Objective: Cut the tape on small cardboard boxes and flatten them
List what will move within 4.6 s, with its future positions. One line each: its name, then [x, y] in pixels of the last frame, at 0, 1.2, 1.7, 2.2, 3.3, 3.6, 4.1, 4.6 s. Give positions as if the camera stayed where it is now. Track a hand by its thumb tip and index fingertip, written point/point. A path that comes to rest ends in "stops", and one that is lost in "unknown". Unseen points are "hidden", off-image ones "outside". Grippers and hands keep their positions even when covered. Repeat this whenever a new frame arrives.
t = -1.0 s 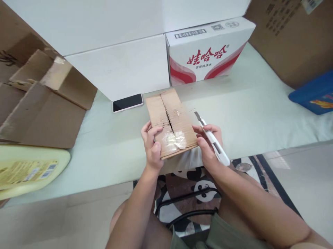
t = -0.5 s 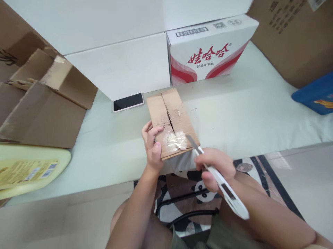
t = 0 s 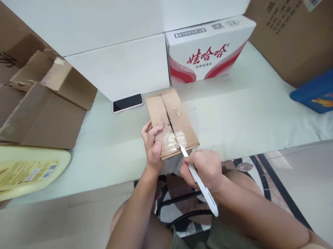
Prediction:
small taped cardboard box: [171, 122] [173, 124] [174, 124] [175, 124] [177, 125] stops
white utility knife: [200, 182] [206, 180] [208, 182] [208, 187] [212, 189] [211, 185] [212, 188] [213, 192]
right hand: [187, 158]/[186, 166] [191, 157]/[191, 164] [191, 159]/[192, 166] [192, 162]/[192, 168] [189, 164]/[190, 172] [189, 162]/[191, 169] [190, 165]/[192, 172] [190, 169]/[191, 174]

